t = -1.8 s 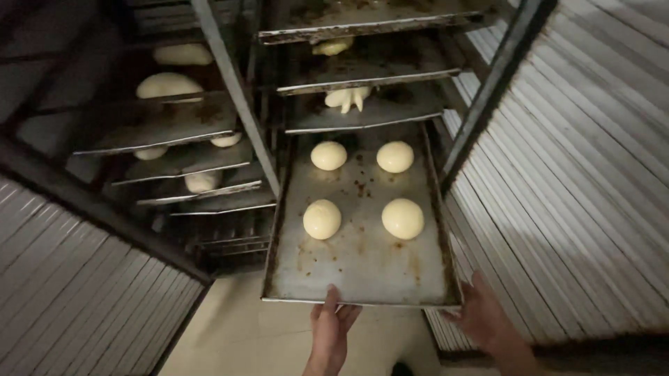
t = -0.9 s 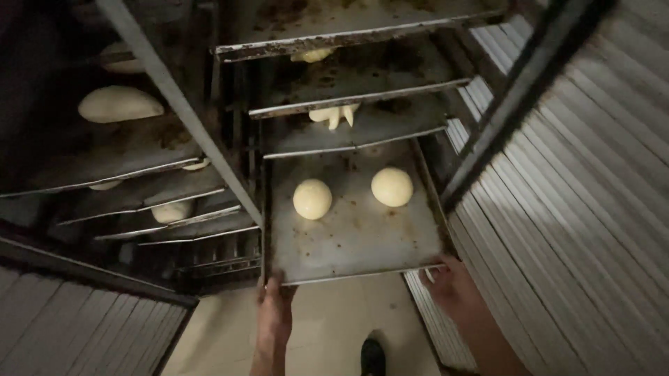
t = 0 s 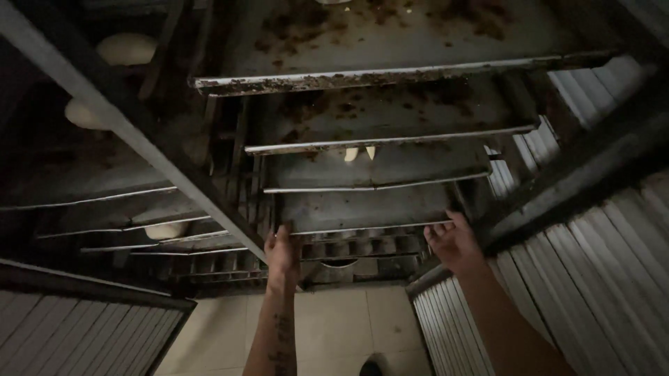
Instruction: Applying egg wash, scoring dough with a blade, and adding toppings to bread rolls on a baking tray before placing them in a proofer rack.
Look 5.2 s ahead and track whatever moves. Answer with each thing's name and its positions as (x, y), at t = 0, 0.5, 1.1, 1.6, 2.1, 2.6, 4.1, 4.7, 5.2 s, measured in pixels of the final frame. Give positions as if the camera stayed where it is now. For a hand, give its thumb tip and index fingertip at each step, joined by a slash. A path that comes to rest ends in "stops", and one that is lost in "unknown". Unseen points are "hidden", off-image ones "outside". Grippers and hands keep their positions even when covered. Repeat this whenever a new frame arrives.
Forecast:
baking tray with two oval dough loaves: (89, 146) (89, 146) (89, 146) (89, 146) (65, 121) (49, 124) hidden hidden hidden
left hand: (285, 221)/(274, 231) (286, 214)/(286, 226) (224, 310)/(214, 265) (66, 262)/(59, 245) (64, 176)/(75, 176) (65, 192)/(71, 187) outside unknown
right hand: (445, 209)/(443, 216) (444, 203)/(442, 201) (259, 242)/(243, 243) (119, 250)/(109, 244) (180, 298)/(177, 278) (219, 304)/(215, 288) outside outside outside

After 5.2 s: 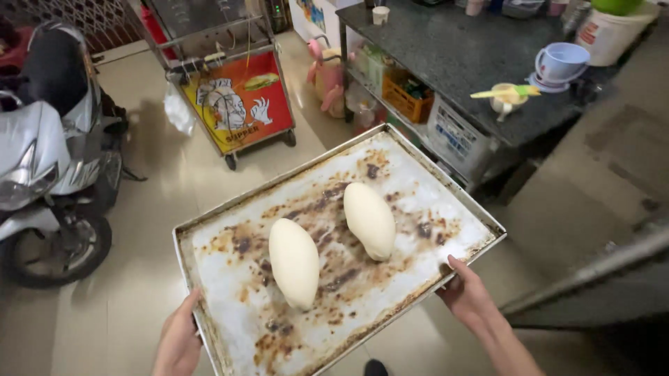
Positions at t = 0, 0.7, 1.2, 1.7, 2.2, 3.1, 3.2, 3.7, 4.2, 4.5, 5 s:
baking tray with two oval dough loaves: (332, 245) (336, 136) (374, 95) (400, 87) (404, 81) (362, 6) stops
razor blade: hidden hidden (309, 42) (309, 42) (309, 42) (309, 42) (306, 36) outside outside outside outside
left hand: (195, 294)/(212, 298) (230, 171)/(231, 184) (291, 110)/(287, 115) (347, 94)/(343, 95) (353, 101)/(354, 104) (309, 119)/(309, 124) (310, 116)/(310, 123) (315, 103)/(315, 108) (358, 86)/(356, 90) (365, 93)/(363, 94) (365, 99)/(364, 99)
right hand: (451, 260)/(446, 257) (434, 212)/(422, 227) (443, 199)/(430, 211) (444, 215)/(430, 221) (439, 204)/(420, 211) (406, 100)/(395, 113) (403, 97)/(390, 110) (400, 104)/(388, 115) (410, 112)/(396, 121) (415, 115)/(401, 124) (412, 127)/(398, 136)

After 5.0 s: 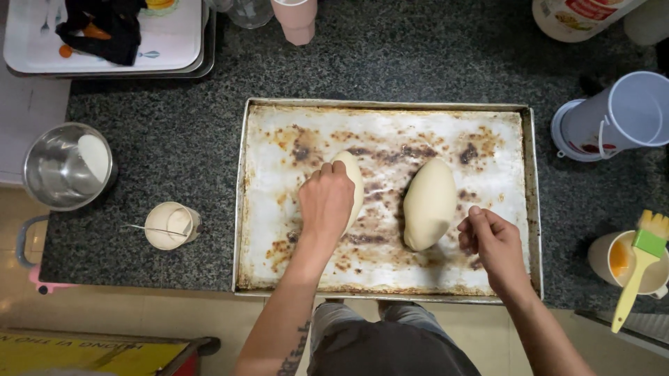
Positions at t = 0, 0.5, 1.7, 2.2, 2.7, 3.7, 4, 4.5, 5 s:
razor blade: (338, 197) (342, 223) (357, 226) hidden hidden hidden hidden (383, 275) (158, 282)
left hand: (341, 177)/(338, 178) (328, 234)/(327, 234) (334, 236)/(334, 240) (385, 196)/(380, 199) (372, 191)/(370, 190) (384, 185)/(381, 187) (381, 197)/(378, 196) (352, 260)/(347, 259) (178, 272)/(182, 269)
right hand: (475, 208)/(462, 230) (472, 206)/(458, 226) (478, 208)/(463, 228) (472, 211)/(459, 231) (473, 205)/(462, 227) (486, 205)/(473, 225) (486, 203)/(474, 223) (462, 210)/(449, 231) (409, 209)/(398, 232)

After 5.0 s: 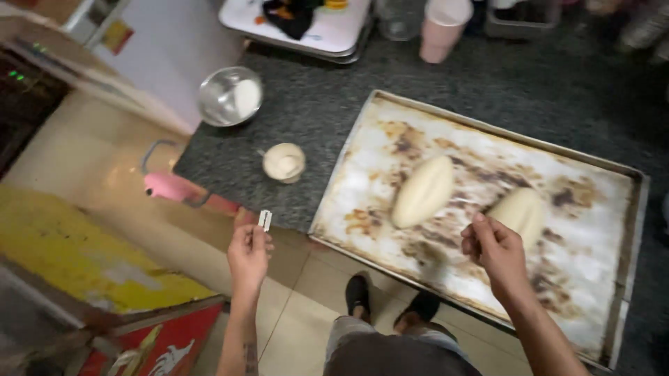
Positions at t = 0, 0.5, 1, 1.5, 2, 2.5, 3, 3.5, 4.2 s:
razor blade: (264, 219) (248, 174) (233, 188) (233, 188) (233, 188) (233, 188) (233, 188) (233, 188) hidden
yellow and green pastry brush: (650, 296) (650, 296) (650, 296) (650, 296) (614, 264) outside (582, 171) (462, 165) (394, 211)
cream cup of egg wash: outside outside outside outside outside outside (580, 215) (469, 187) (548, 225)
left hand: (259, 231)/(261, 231) (243, 187)/(246, 188) (301, 197)/(300, 202) (598, 254)/(614, 248) (619, 264)/(617, 265) outside (583, 186)/(558, 191) (467, 162)/(463, 156) (390, 209)/(385, 213)
right hand: (480, 218)/(464, 239) (457, 225)/(441, 244) (497, 233)/(478, 239) outside (611, 279)/(591, 281) (641, 267)/(624, 284) (558, 232)/(547, 249) (468, 213)/(456, 228) (517, 261)/(499, 271)

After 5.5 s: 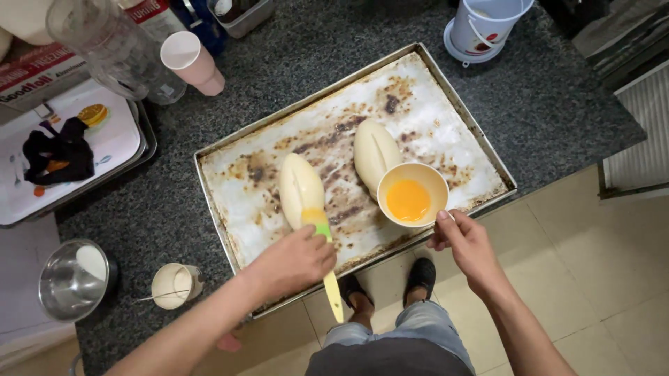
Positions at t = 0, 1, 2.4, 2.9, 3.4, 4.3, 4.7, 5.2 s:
yellow and green pastry brush: (323, 256) (323, 247) (196, 173) (218, 181) (207, 170) (282, 199) (261, 219) (290, 272)
cream cup of egg wash: (413, 195) (412, 191) (302, 189) (286, 205) (347, 196) (395, 186) (398, 186) (401, 189)
left hand: (320, 255)/(321, 257) (312, 250)/(316, 256) (215, 181)/(233, 170) (232, 188)/(225, 199) (222, 173)/(225, 164) (284, 201)/(290, 200) (276, 217)/(280, 216) (296, 270)/(301, 266)
right hand: (442, 212)/(436, 233) (441, 207)/(434, 226) (323, 206)/(329, 225) (303, 220)/(310, 235) (369, 216)/(370, 231) (420, 206)/(418, 225) (425, 207)/(420, 225) (427, 210)/(423, 229)

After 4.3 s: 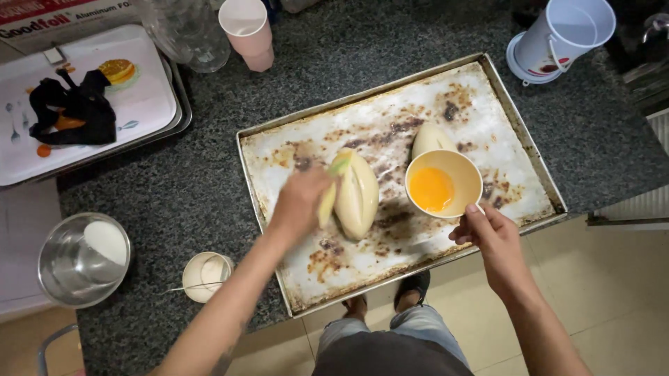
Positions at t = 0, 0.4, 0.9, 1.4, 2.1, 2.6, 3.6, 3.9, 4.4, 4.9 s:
yellow and green pastry brush: (332, 186) (314, 203) (339, 258) (360, 289) (356, 280) (341, 276) (301, 173) (322, 240) (402, 175) (412, 173)
cream cup of egg wash: (443, 184) (446, 184) (448, 187) (450, 186) (444, 185) (446, 179) (442, 182) (438, 183) (422, 194) (418, 199)
left hand: (334, 188)/(338, 188) (327, 203)/(330, 202) (344, 256)/(347, 253) (363, 276)/(372, 276) (347, 271)/(347, 279) (335, 280)/(335, 274) (312, 170)/(312, 166) (326, 236)/(328, 227) (422, 178)/(418, 176) (424, 179)/(411, 185)
right hand: (471, 205)/(465, 223) (474, 206)/(466, 223) (476, 209)/(469, 227) (478, 213)/(467, 227) (470, 208)/(463, 225) (475, 204)/(464, 221) (469, 201)/(463, 218) (467, 207)/(458, 219) (446, 213)/(444, 226) (442, 219)/(442, 240)

